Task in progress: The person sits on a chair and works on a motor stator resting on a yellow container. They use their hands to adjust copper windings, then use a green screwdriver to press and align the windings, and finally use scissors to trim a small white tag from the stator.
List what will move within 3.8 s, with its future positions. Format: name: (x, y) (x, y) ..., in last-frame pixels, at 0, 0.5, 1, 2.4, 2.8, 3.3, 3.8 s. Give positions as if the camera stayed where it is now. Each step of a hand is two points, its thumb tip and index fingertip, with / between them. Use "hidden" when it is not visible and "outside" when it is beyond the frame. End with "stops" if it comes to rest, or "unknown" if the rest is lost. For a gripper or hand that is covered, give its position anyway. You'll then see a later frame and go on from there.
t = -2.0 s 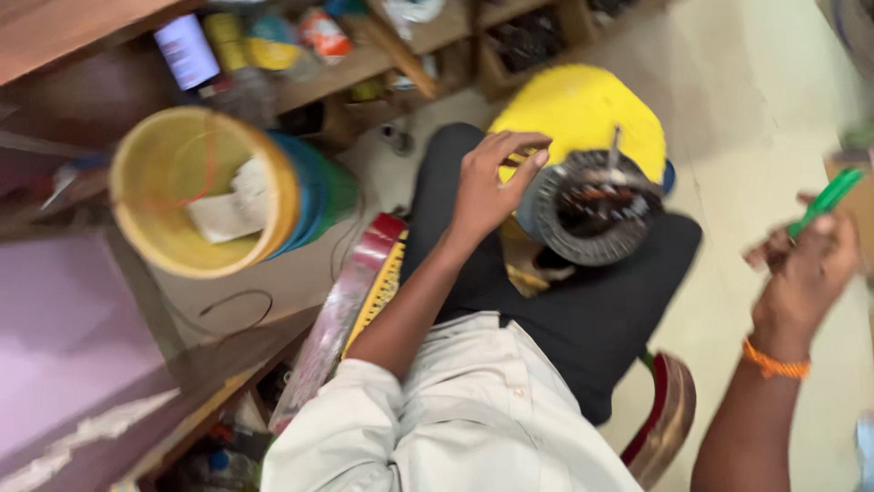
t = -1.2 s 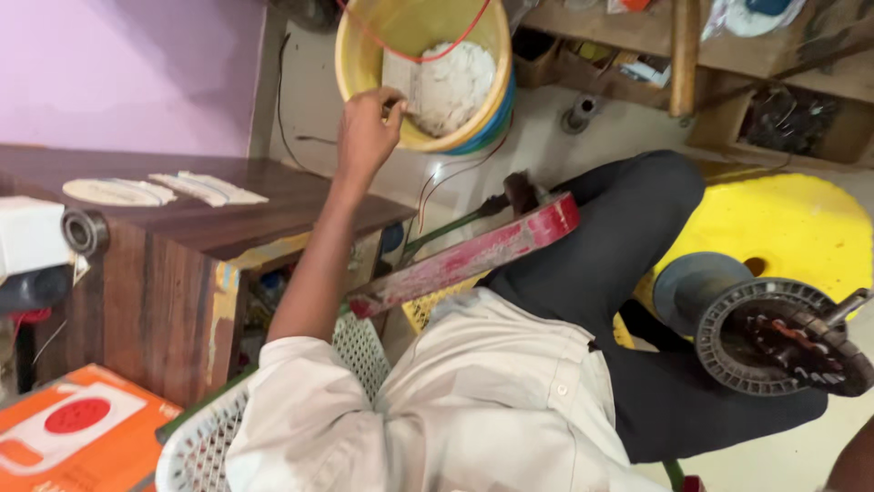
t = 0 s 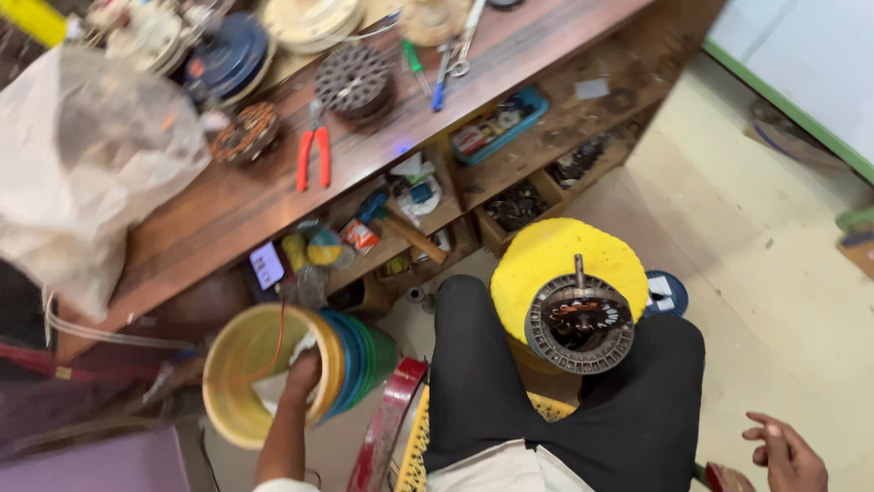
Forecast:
metal scissors: (468, 34) (468, 34) (468, 34) (835, 393) outside outside outside
left hand: (333, 344)/(335, 329) (323, 358)/(318, 356) (319, 367)/(313, 362) (471, 266)/(481, 252) (571, 201)/(566, 201) (611, 211)/(607, 212) (417, 290)/(411, 269)
right hand: (767, 413)/(749, 411) (777, 313)/(763, 314) (480, 84)/(468, 69) (767, 416)/(766, 414) outside outside outside

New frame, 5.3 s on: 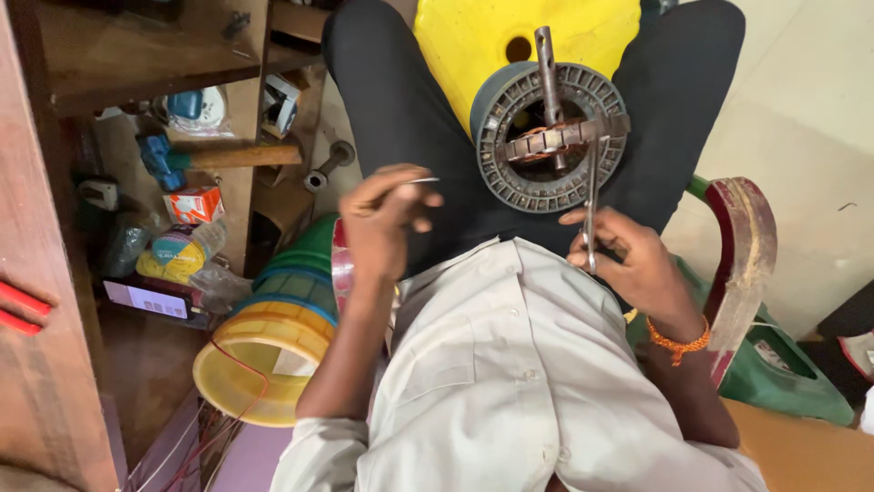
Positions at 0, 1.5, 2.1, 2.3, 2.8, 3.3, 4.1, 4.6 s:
metal scissors: (593, 198) (555, 198) (588, 162) (550, 176) (560, 190) (597, 236) (619, 211) (527, 210)
small white paper piece: (425, 180) (521, 174) (503, 232) hidden hidden hidden hidden (504, 185)
left hand: (412, 185)/(418, 173) (511, 165)/(515, 166) (502, 246)/(483, 172) (480, 257)/(519, 191) (500, 250)/(530, 189) (527, 240)/(520, 232) (494, 216)/(497, 206) (495, 179)/(500, 168)
right hand: (571, 259)/(568, 223) (570, 285)/(543, 246) (522, 229)/(529, 184) (526, 232)/(523, 192) (544, 230)/(541, 206) (534, 237)/(543, 227) (520, 234)/(534, 216) (529, 295)/(504, 257)

